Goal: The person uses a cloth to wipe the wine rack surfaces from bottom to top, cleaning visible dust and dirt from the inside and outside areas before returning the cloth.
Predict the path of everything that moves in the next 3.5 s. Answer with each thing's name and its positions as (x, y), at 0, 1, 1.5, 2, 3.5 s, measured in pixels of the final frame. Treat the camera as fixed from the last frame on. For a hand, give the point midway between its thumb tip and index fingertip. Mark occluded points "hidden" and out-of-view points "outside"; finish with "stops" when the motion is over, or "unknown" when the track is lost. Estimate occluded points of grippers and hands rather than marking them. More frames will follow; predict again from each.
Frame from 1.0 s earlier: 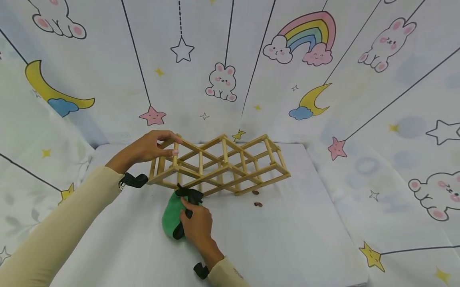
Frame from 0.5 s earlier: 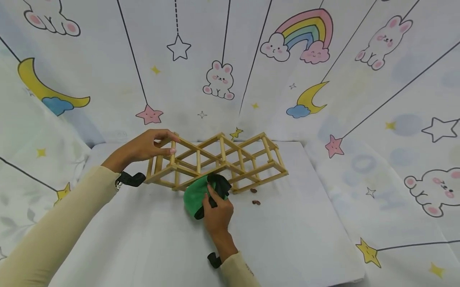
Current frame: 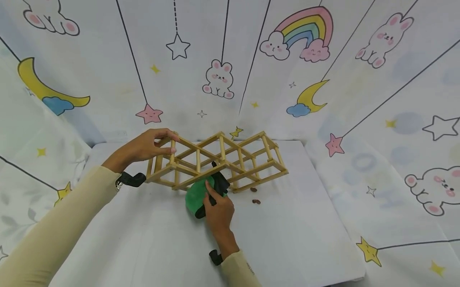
green and black cloth: (203, 195) (246, 189) (234, 193) (222, 203) (284, 185)
left hand: (177, 148) (177, 148) (177, 147) (177, 147) (218, 158)
right hand: (209, 189) (246, 187) (238, 188) (230, 195) (288, 183)

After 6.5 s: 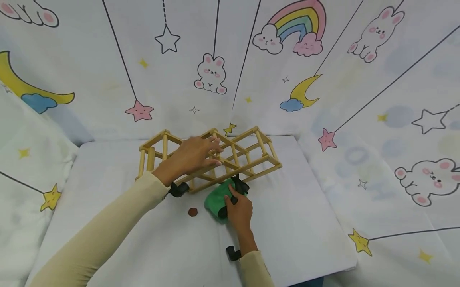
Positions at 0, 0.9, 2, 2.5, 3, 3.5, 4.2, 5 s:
green and black cloth: (223, 199) (219, 204) (199, 195) (196, 201) (175, 207) (171, 209) (183, 211) (214, 196)
left hand: (223, 159) (205, 156) (169, 149) stops
right hand: (227, 190) (222, 195) (204, 186) (198, 194) (176, 197) (172, 201) (183, 199) (218, 190)

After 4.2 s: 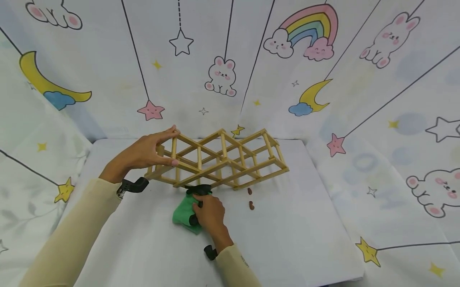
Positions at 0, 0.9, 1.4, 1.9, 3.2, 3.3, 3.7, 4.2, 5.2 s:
green and black cloth: (190, 210) (220, 196) (206, 203) hidden (296, 171) (294, 167) (302, 167) (283, 135) (285, 134)
right hand: (190, 198) (224, 191) (212, 195) unknown

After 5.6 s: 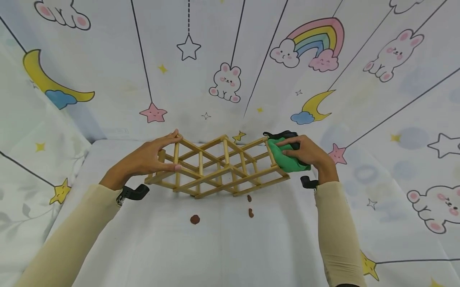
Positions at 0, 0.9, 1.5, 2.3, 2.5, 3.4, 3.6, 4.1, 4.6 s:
green and black cloth: (286, 152) (291, 162) (301, 167) (265, 183) (255, 190) (245, 178) (255, 178) (250, 137) (253, 136)
right hand: (281, 148) (290, 156) (293, 156) (263, 173) (253, 177) (244, 171) (250, 165) (249, 133) (249, 136)

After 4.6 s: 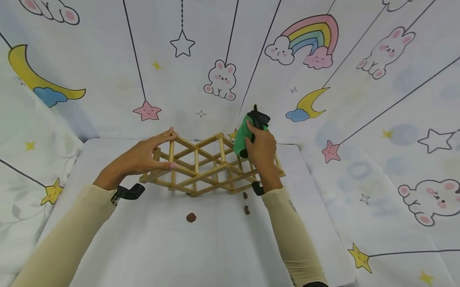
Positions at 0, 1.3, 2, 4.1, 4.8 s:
green and black cloth: (249, 134) (237, 131) (242, 127) hidden (242, 130)
right hand: (245, 134) (234, 129) (241, 121) unknown

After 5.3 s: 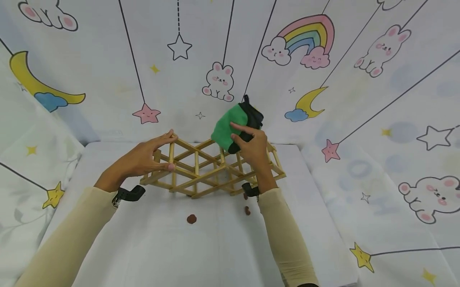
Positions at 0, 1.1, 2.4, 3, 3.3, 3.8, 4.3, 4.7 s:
green and black cloth: (235, 127) (236, 150) (202, 193) (213, 182) (199, 190) (199, 189) (202, 189) (204, 153)
right hand: (229, 136) (228, 149) (207, 180) (210, 178) (196, 182) (195, 182) (200, 181) (201, 150)

